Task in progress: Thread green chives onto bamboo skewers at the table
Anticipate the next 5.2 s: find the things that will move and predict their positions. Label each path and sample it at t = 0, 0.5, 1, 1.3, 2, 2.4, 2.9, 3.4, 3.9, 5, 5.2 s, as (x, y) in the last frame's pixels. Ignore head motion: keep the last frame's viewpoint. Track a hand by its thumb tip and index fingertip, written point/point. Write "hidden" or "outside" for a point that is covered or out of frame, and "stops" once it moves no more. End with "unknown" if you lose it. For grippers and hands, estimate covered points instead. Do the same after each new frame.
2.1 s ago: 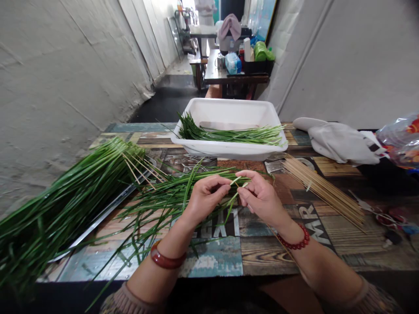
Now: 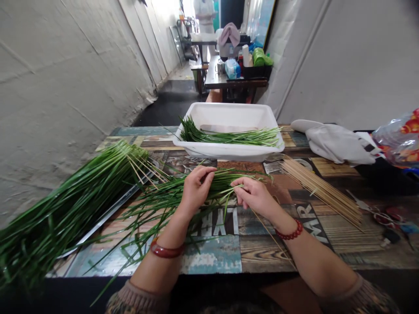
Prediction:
bamboo skewer with threaded chives: (266, 228) (263, 226) stops
left hand: (214, 173)/(218, 172) (211, 175)/(214, 175) (211, 175)/(213, 176) (213, 176)/(215, 174) (216, 176)/(220, 177) (221, 179)/(223, 181) (223, 179)/(225, 182) (225, 181)/(228, 184) stops

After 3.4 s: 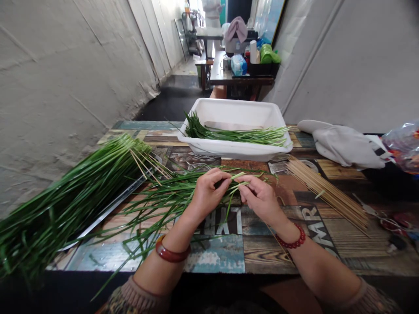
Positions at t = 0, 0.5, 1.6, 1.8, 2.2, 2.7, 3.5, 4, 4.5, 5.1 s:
right hand: (239, 186)/(235, 183) (239, 186)/(235, 181) (240, 187)/(233, 182) (240, 187)/(233, 181) (241, 186)/(234, 181) (241, 186)/(235, 183) (241, 187)/(238, 172) (241, 186)/(240, 178) (241, 185)/(242, 171) (239, 189)/(238, 194)

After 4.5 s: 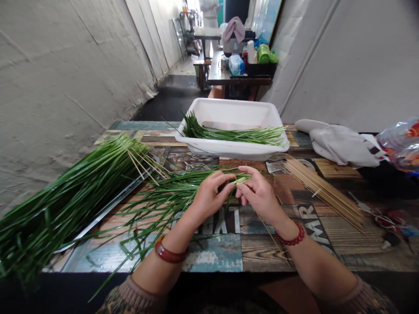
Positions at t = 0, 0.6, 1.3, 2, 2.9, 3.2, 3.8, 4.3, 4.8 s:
green chive stalk: hidden hidden hidden hidden (182, 176) (183, 177) (187, 184) (186, 185) (189, 181)
left hand: (233, 185)/(238, 180) (230, 180)/(232, 183) (232, 182)/(232, 191) (207, 167)/(212, 165) (228, 169)/(228, 169) (226, 164)/(225, 165) (233, 177)/(234, 177) stops
right hand: (238, 184)/(239, 171) (237, 188)/(236, 193) (236, 187)/(236, 193) (239, 182)/(240, 185) (240, 182)/(238, 188) (240, 181)/(238, 189) (241, 182)/(233, 178) stops

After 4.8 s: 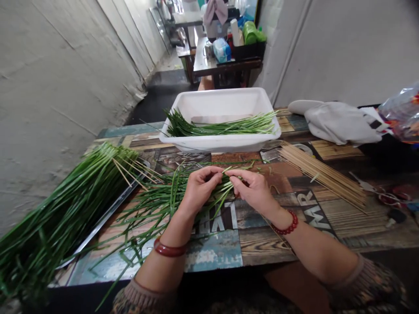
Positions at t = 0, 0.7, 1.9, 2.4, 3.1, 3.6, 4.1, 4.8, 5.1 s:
bamboo skewer with threaded chives: (261, 215) (260, 218) (262, 219) (260, 220) (258, 220) (261, 220) (261, 246) (258, 238) (259, 232)
green chive stalk: (176, 185) (174, 187) (172, 188) (170, 192) (172, 192) (171, 192) hidden hidden hidden
green chive stalk: hidden hidden hidden hidden hidden hidden (187, 186) (186, 165) (175, 167)
left hand: (224, 175)/(226, 173) (224, 175)/(226, 175) (222, 175)/(223, 176) (223, 176)/(224, 180) (231, 183)/(233, 185) (229, 182)/(231, 187) (222, 183)/(222, 181) (191, 162)/(194, 155) (181, 170)/(189, 166)
right hand: (231, 178)/(224, 174) (231, 179)/(224, 176) (231, 179)/(227, 163) (230, 179)/(227, 169) (238, 170)/(231, 174) (230, 178)/(232, 181) (227, 207)/(232, 204) (225, 195)/(231, 194) (226, 186)/(230, 187)

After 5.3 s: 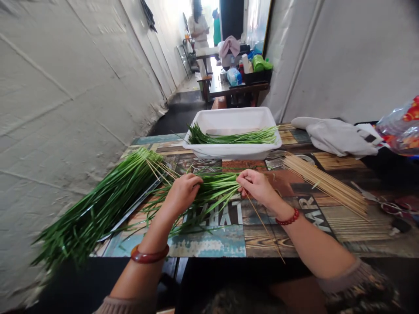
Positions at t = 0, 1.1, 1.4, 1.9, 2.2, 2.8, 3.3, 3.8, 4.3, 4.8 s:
bamboo skewer with threaded chives: (261, 220) (264, 232) stops
green chive stalk: (193, 178) (201, 182) (203, 182) (206, 181) stops
left hand: (199, 185)/(204, 184) (236, 182)/(237, 182) (236, 180)/(241, 181) (240, 180)/(241, 183) stops
right hand: (236, 179)/(238, 181) (245, 188)/(242, 183) stops

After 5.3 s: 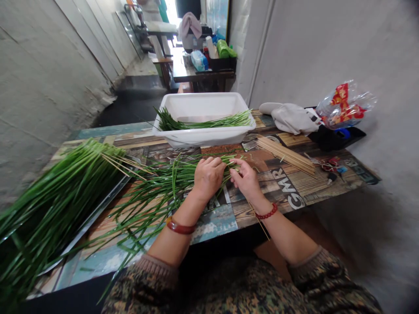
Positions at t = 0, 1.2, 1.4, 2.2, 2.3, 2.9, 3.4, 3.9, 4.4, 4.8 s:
bamboo skewer with threaded chives: (251, 206) (248, 205) (248, 204) (251, 217) (251, 217) (250, 212) (252, 211) (253, 206) (251, 204) (250, 205)
green chive stalk: hidden hidden hidden hidden hidden hidden (185, 165) (185, 174) (187, 177) (185, 178)
left hand: (226, 167)/(224, 171) (230, 172)/(230, 173) (231, 174)/(229, 169) (216, 172)/(219, 165) (212, 169)/(216, 166) (216, 162)/(219, 159) (220, 158)/(221, 158) (225, 164)/(226, 164) (225, 168)/(229, 167) (225, 168)/(227, 170)
right hand: (230, 170)/(230, 163) (242, 162)/(232, 165) (240, 163)/(230, 165) (229, 172)/(230, 176) (229, 172)/(229, 177) (227, 170)/(226, 171) (229, 169)/(226, 172) (234, 167)/(229, 167) (232, 169)/(227, 168) (231, 170)/(227, 169)

